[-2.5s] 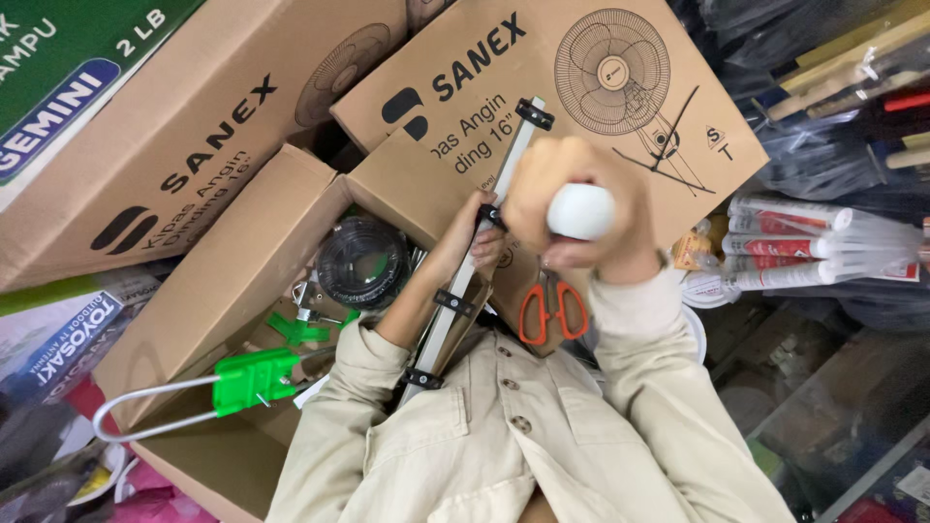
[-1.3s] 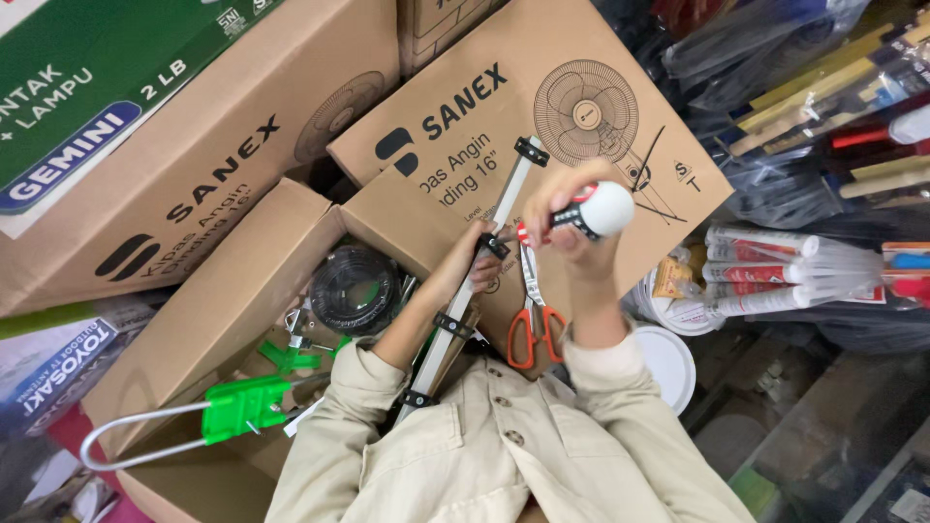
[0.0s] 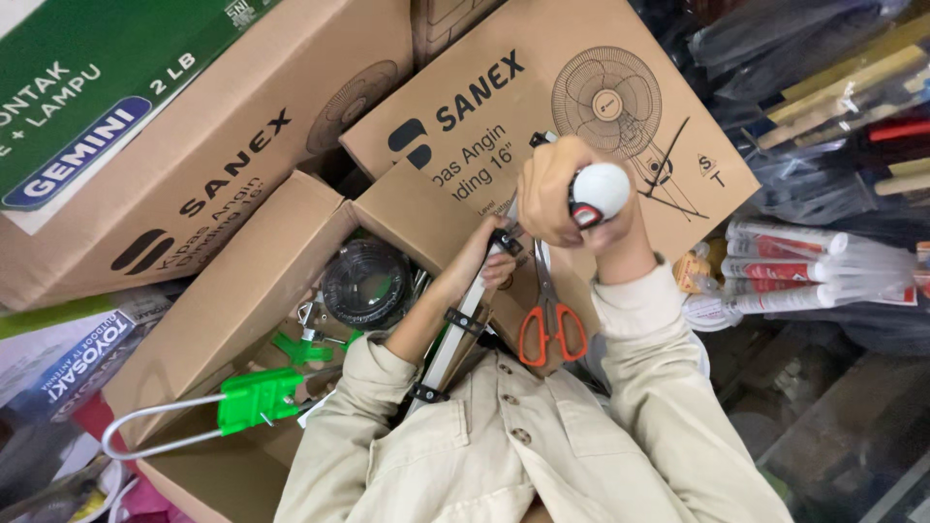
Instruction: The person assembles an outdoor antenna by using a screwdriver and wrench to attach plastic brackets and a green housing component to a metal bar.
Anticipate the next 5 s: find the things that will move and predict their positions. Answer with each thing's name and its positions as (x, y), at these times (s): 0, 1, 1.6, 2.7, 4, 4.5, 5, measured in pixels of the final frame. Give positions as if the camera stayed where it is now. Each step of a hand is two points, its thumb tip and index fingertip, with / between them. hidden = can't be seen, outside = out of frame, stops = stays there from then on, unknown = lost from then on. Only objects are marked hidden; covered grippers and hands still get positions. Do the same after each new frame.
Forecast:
stars-and-stripes screwdriver: (578, 206) (575, 248) (584, 239) (586, 274) (573, 257) (579, 265) (559, 252)
left hand: (502, 219)/(490, 255) (501, 219)/(506, 237) (508, 218)/(506, 249) (511, 217)/(517, 234) (495, 207)/(495, 247) (502, 214)/(507, 233) (493, 209)/(485, 248)
right hand: (596, 238)/(563, 225) (566, 264)/(568, 247) (592, 279)/(573, 260) (601, 278)/(606, 259) (597, 314)/(565, 295) (588, 272)/(600, 248) (572, 313)/(553, 286)

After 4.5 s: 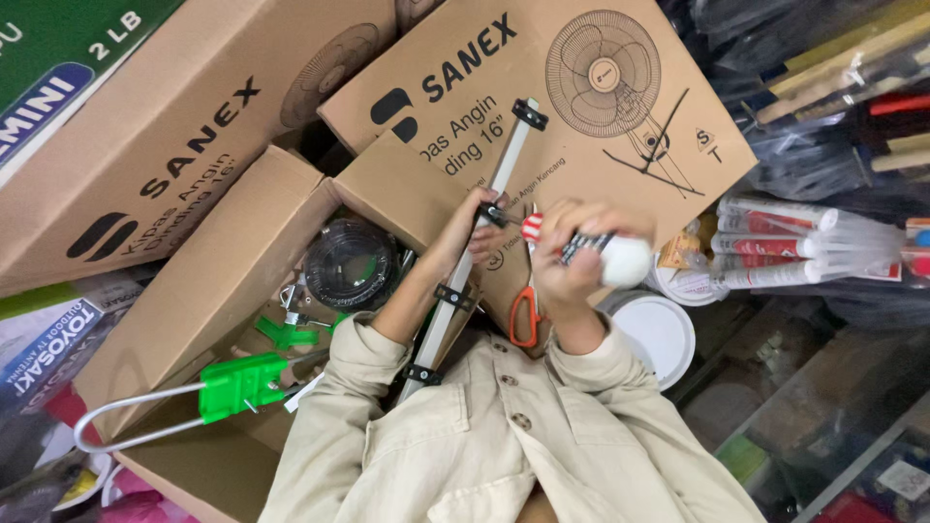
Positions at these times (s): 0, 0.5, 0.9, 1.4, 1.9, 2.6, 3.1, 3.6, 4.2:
stars-and-stripes screwdriver: (574, 244) (552, 232) (566, 247) (585, 226) (588, 228) (582, 244) (568, 231) (595, 232) (575, 247)
left hand: (492, 192)/(498, 212) (484, 187)/(476, 228) (491, 190)/(496, 212) (487, 190)/(492, 220) (490, 193)/(497, 216) (486, 190)/(496, 211) (492, 185)/(482, 223) (493, 193)/(501, 215) (493, 189)/(501, 214)
right hand: (584, 252)/(596, 226) (567, 297)/(547, 268) (558, 256)/(568, 231) (601, 280)/(573, 248) (598, 221)/(607, 206) (589, 229)/(597, 224) (557, 269)/(552, 242) (626, 282)/(591, 240) (565, 253)/(578, 226)

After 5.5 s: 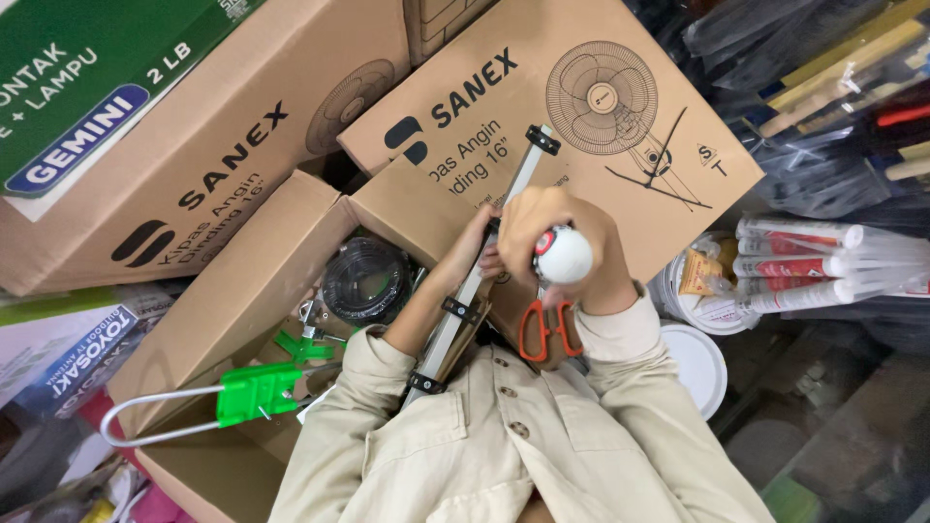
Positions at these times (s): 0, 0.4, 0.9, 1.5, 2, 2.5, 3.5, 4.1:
stars-and-stripes screwdriver: (545, 248) (550, 239) (563, 217) (588, 232) (581, 221) (563, 261) (551, 248) (692, 172)
left hand: (495, 207)/(481, 246) (495, 205)/(505, 227) (496, 202)/(489, 239) (485, 196)/(502, 234) (497, 212)/(502, 232) (504, 208)/(508, 228) stops
right hand: (547, 306)/(532, 274) (530, 246)/(543, 217) (546, 242)/(544, 224) (615, 283)/(581, 264) (605, 263)/(584, 255) (565, 268)/(567, 248) (544, 273)/(534, 246) (710, 120)/(714, 126)

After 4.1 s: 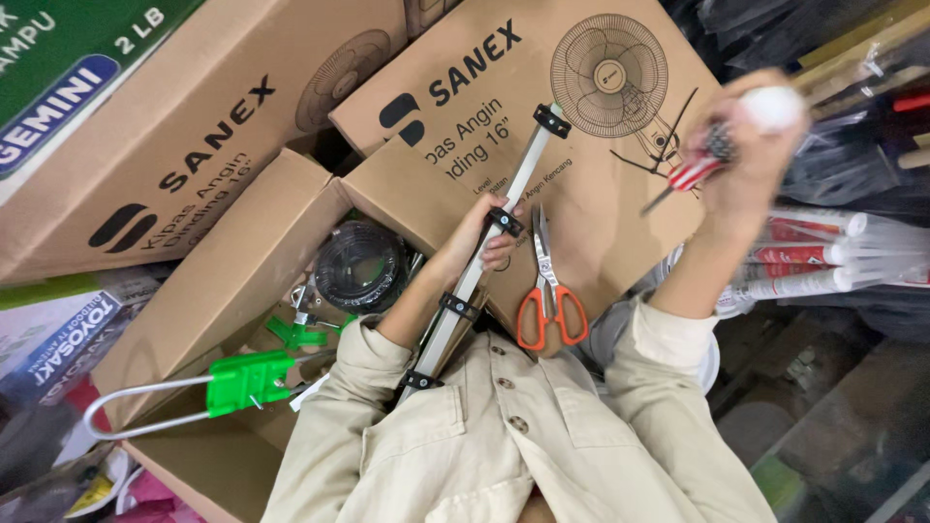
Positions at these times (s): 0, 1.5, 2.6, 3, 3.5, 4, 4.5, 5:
stars-and-stripes screwdriver: (703, 161) (553, 186) (553, 186) (553, 186) (556, 192) (571, 184) (721, 213) (614, 199)
left hand: (502, 200)/(515, 219) (509, 209)/(536, 200) (488, 217)/(519, 220) (493, 225)/(515, 249) (487, 218)/(532, 225) (488, 201)/(528, 242) (484, 204)/(534, 241) (483, 208)/(528, 243)
right hand: (725, 105)/(728, 111) (530, 241)/(552, 220) (528, 253)/(537, 220) (520, 243)/(522, 217) (558, 217)/(564, 182) (570, 197)/(578, 170) (697, 209)/(692, 197) (589, 202)/(596, 193)

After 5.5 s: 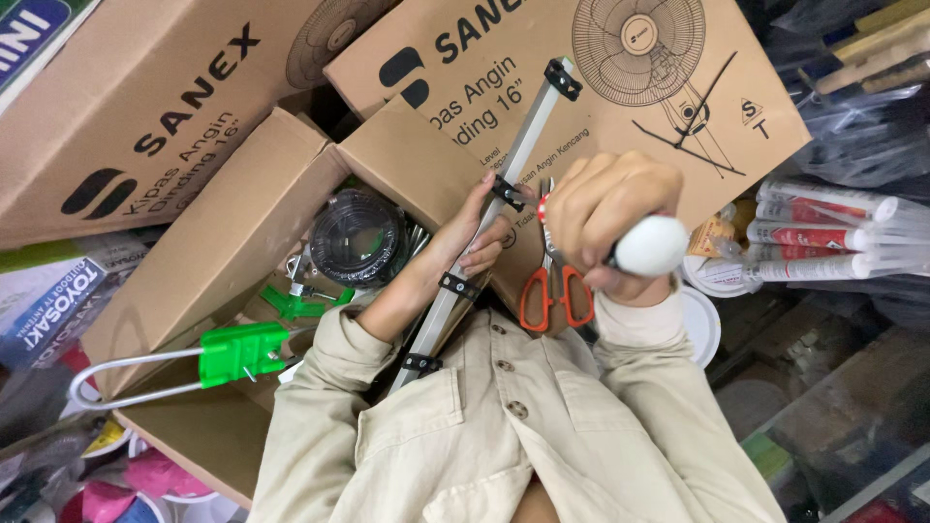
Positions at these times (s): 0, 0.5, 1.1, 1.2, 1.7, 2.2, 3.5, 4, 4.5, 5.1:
stars-and-stripes screwdriver: (596, 230) (599, 227) (605, 220) (602, 217) (571, 238) (625, 184) (535, 195) stops
left hand: (482, 176)/(522, 202) (475, 166)/(518, 195) (481, 167)/(509, 184) (470, 163)/(506, 185) (481, 164)/(506, 186) (487, 173)/(519, 190) (491, 149)/(506, 207) (497, 147)/(520, 204) (493, 146)/(515, 199) (494, 147)/(520, 174)
right hand: (591, 285)/(595, 255) (583, 280)/(590, 257) (625, 292)/(613, 263) (619, 288)/(608, 260) (557, 267)/(573, 245) (683, 221)/(661, 201) (520, 201)/(527, 170) (526, 192)/(525, 169) (521, 192)/(527, 170) (453, 291)/(461, 252)

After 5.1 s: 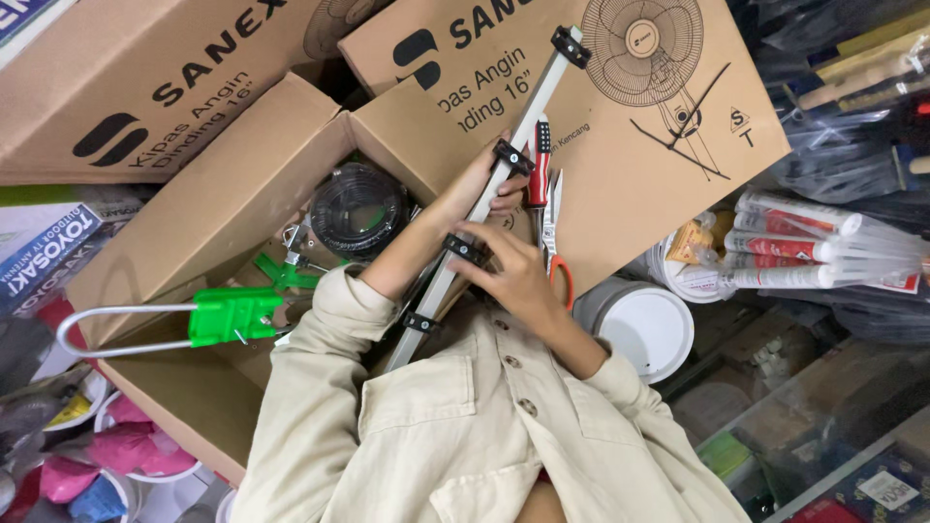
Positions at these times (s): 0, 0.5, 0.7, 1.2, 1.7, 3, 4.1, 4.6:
metal bar with black brackets: (484, 203) (489, 206) (492, 202) (492, 201) (489, 197) (494, 191) (504, 179) (536, 183)
left hand: (503, 133)/(526, 162) (511, 138)/(528, 172) (512, 135)/(526, 177) (512, 133)/(524, 174) (504, 134)/(527, 172) (494, 138)/(498, 193) (489, 123)/(527, 170) (495, 178)/(532, 242)
right hand: (454, 268)/(465, 229) (452, 255)/(466, 239) (456, 258)/(463, 239) (455, 257)/(462, 234) (538, 196)/(555, 155) (520, 175)/(531, 153) (553, 105)/(548, 63) (594, 131)/(578, 77)

